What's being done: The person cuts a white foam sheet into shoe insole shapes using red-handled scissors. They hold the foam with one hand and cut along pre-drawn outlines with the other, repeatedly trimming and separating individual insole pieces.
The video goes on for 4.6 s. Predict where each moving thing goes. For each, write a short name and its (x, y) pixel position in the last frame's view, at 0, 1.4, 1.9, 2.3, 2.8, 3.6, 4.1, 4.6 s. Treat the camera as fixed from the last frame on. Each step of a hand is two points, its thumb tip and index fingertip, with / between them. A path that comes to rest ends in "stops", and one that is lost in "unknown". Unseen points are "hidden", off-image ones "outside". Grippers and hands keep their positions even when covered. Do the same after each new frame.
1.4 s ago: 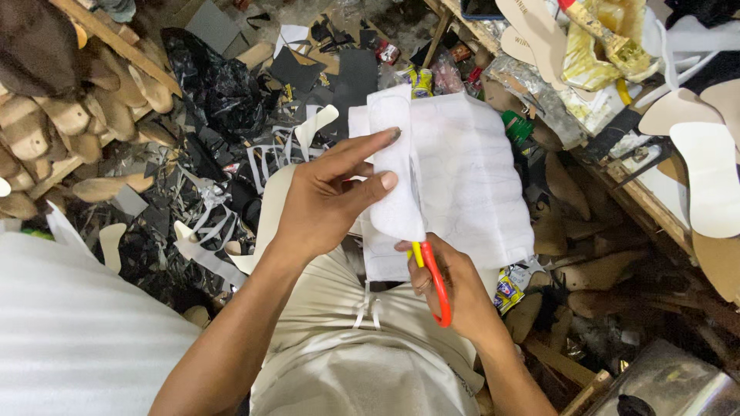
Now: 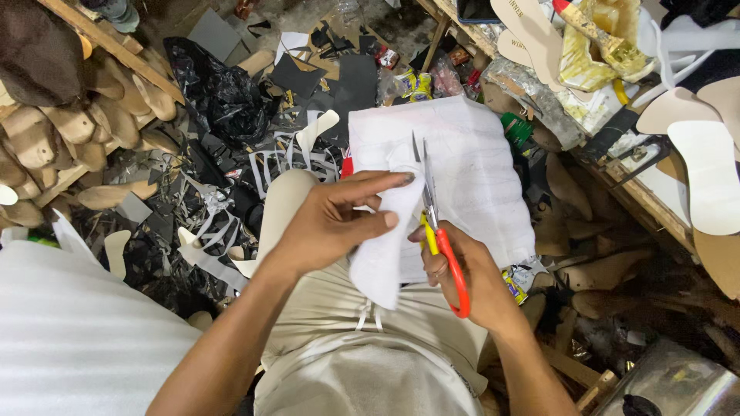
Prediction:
red and yellow handled scissors: (435, 231) (424, 240) (452, 205) (707, 91) (493, 202) (504, 173) (421, 241) (418, 236)
white foam insole: (384, 237) (362, 110) (430, 179) (736, 21) (702, 21) stops
white foam insole piece: hidden hidden hidden (419, 181) (432, 202) (388, 137) (400, 125) (397, 126)
left hand: (394, 222)/(405, 180) (382, 168)/(367, 130) (399, 219)/(402, 186) (427, 239)/(437, 193) (416, 218)/(422, 195) (360, 175)/(344, 154) (398, 187)/(398, 150) (396, 190)/(397, 151)
right hand: (436, 262)/(416, 244) (417, 265)/(409, 255) (418, 222)/(425, 216) (706, 61)/(673, 79) (469, 214)/(484, 204) (460, 202)/(470, 187) (413, 269)/(400, 236) (413, 266)/(399, 238)

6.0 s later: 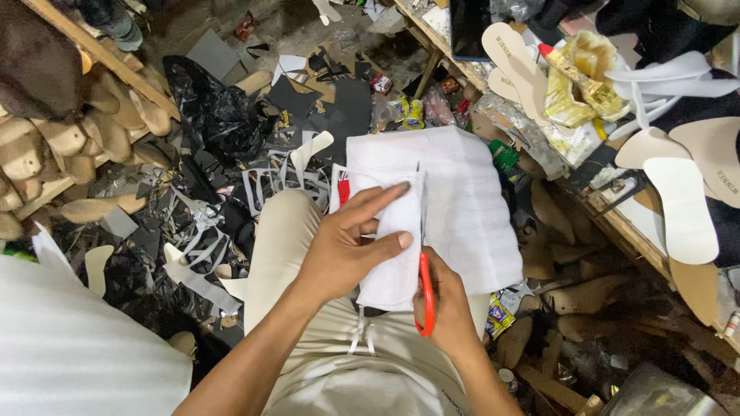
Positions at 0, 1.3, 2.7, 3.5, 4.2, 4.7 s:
red and yellow handled scissors: (424, 263) (408, 247) (406, 260) (410, 285) (422, 247) (426, 244)
white foam insole piece: (393, 237) (343, 189) (380, 166) (390, 209) (405, 228) (367, 227)
white foam trimmings: hidden (388, 122) (460, 229) stops
left hand: (407, 242)/(406, 189) (389, 204)/(358, 159) (383, 194)/(375, 143) (384, 195)/(379, 161) (400, 219)/(397, 191) (376, 204)/(383, 165)
right hand: (422, 295)/(408, 257) (396, 263)/(388, 254) (403, 290)/(392, 268) (394, 276)/(385, 258) (411, 269)/(402, 259) (425, 261)/(405, 261)

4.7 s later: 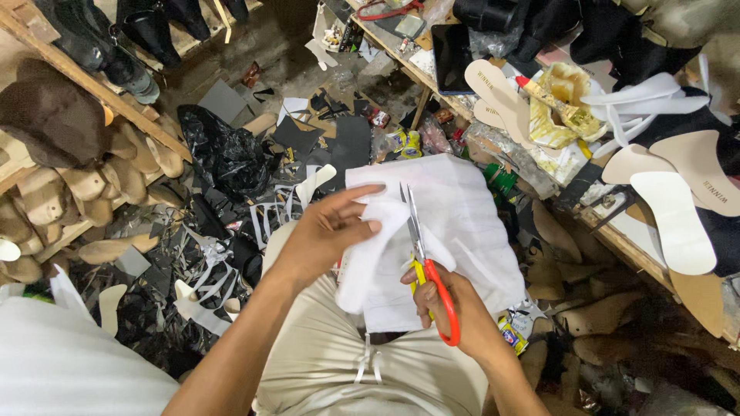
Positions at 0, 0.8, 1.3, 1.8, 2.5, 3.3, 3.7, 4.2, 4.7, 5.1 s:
red and yellow handled scissors: (425, 266) (415, 265) (422, 269) (422, 264) (434, 260) (502, 257) (505, 266) (497, 279) (438, 336) (417, 312)
white foam insole piece: (368, 252) (356, 226) (346, 196) (354, 200) (399, 254) (641, 107) stops
white foam trimmings: (453, 252) (453, 252) (453, 252) (453, 252) (334, 190) (276, 159) (217, 258) stops
large white foam sheet: (437, 237) (437, 237) (437, 237) (437, 237) (437, 237) (437, 237) (405, 238) (412, 216) (322, 171) (342, 170)
left hand: (374, 230)/(380, 193) (390, 213)/(394, 214) (387, 207)/(387, 194) (393, 220)/(383, 174) (400, 298)/(409, 244) (275, 192)/(278, 175) (382, 251)/(349, 214) (370, 242)/(362, 200) (306, 219)/(297, 197) (309, 216)/(296, 192)
right hand: (425, 283)/(406, 284) (415, 278)/(385, 275) (411, 290)/(404, 284) (409, 286)/(404, 278) (420, 275)/(425, 271) (493, 273)/(502, 258) (490, 273)/(503, 279) (479, 297)/(486, 290) (431, 362)/(422, 343) (416, 330)/(398, 322)

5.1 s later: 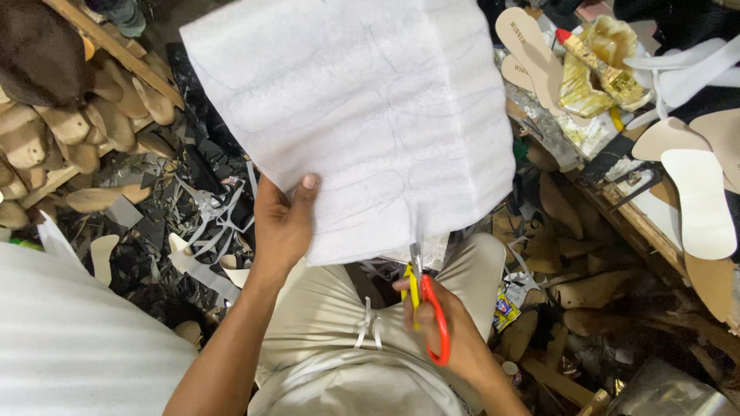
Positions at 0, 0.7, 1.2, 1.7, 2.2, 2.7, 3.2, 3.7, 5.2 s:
red and yellow handled scissors: (421, 282) (418, 276) (421, 254) (410, 229) (419, 212) (401, 184) (527, 200) (566, 278) (518, 294)
large white foam sheet: (358, 127) (389, 141) (407, 176) (399, 199) (396, 210) (442, 252) stops
white foam strip with outlines: hidden hidden hidden hidden hidden (316, 194) (396, 191) (414, 125) (431, 188)
left hand: (313, 177)/(300, 150) (333, 199)/(326, 175) (343, 216)/(336, 185) (332, 232)/(328, 201) (334, 241)/(333, 211) (303, 215)/(301, 194) (314, 188)/(281, 154) (369, 193)/(352, 150) (538, 406)/(563, 337)
right hand: (420, 300)/(400, 291) (422, 286)/(402, 301) (417, 263)/(412, 289) (405, 235)/(398, 261) (412, 211)/(401, 242) (408, 182)/(384, 207) (483, 221)/(493, 207) (530, 306)/(503, 262) (486, 295)/(478, 281)

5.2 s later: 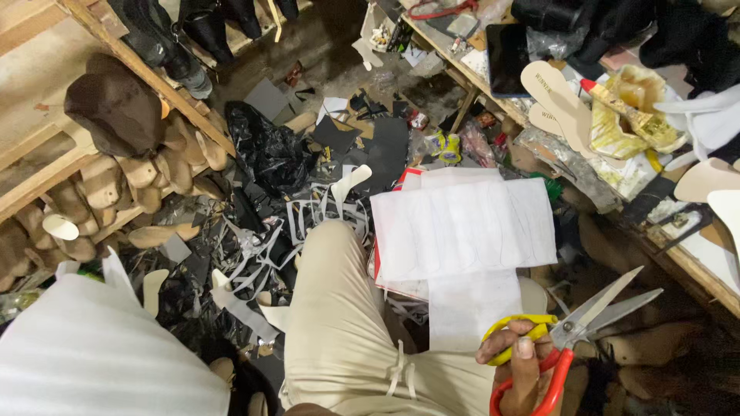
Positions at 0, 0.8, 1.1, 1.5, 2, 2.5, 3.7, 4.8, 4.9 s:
red and yellow handled scissors: (560, 342) (479, 301) (474, 295) (452, 341) (437, 315) (432, 303) (431, 263) (460, 316) (454, 317)
white foam strip with outlines: (462, 229) (462, 229) (469, 228) (426, 186) (457, 206) (439, 237) (497, 245) stops
small white foam piece: hidden hidden hidden hidden hidden hidden (360, 217) (443, 209) (434, 206)
left hand: outside/(605, 382) (386, 228)/(360, 203) (412, 249)/(384, 212) (379, 231)/(374, 199) (394, 256)/(390, 224) (385, 267)/(388, 234) (373, 249)/(362, 201) (437, 249)/(428, 187) (435, 244)/(420, 181)
right hand: (525, 341)/(515, 326) (463, 318)/(471, 316) (464, 300)/(451, 320) (442, 362)/(432, 349) (440, 329)/(412, 325) (440, 307)/(410, 326) (434, 262)/(414, 285) (454, 350)/(440, 327) (451, 346)/(438, 327)

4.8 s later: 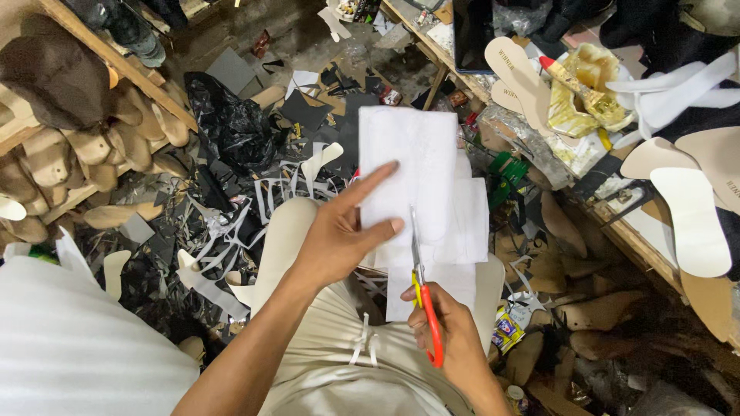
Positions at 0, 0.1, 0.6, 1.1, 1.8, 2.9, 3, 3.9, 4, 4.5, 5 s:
red and yellow handled scissors: (423, 289) (418, 290) (414, 291) (411, 292) (424, 266) (425, 257) (424, 259) (413, 281) (413, 276) (418, 274) (417, 295)
small white foam piece: (405, 185) (396, 182) (398, 210) (380, 218) (385, 254) (358, 211) (354, 206) (376, 178) (385, 190) (391, 233) (410, 251)
left hand: (399, 224)/(390, 163) (397, 220)/(383, 157) (391, 218)/(386, 169) (383, 216)/(380, 176) (398, 247)/(405, 205) (401, 212)/(393, 177) (398, 210)/(389, 176) (381, 194)/(338, 128) (388, 202)/(363, 139) (394, 219)/(390, 176) (400, 225)/(399, 196)
right hand: (416, 321)/(404, 300) (414, 317)/(402, 300) (411, 307)/(394, 306) (413, 302)/(396, 313) (418, 281)/(411, 292) (417, 278)/(398, 266) (418, 282)/(399, 270) (410, 307)/(398, 290) (406, 305)/(394, 287) (399, 293)/(396, 288) (407, 302)/(398, 280)

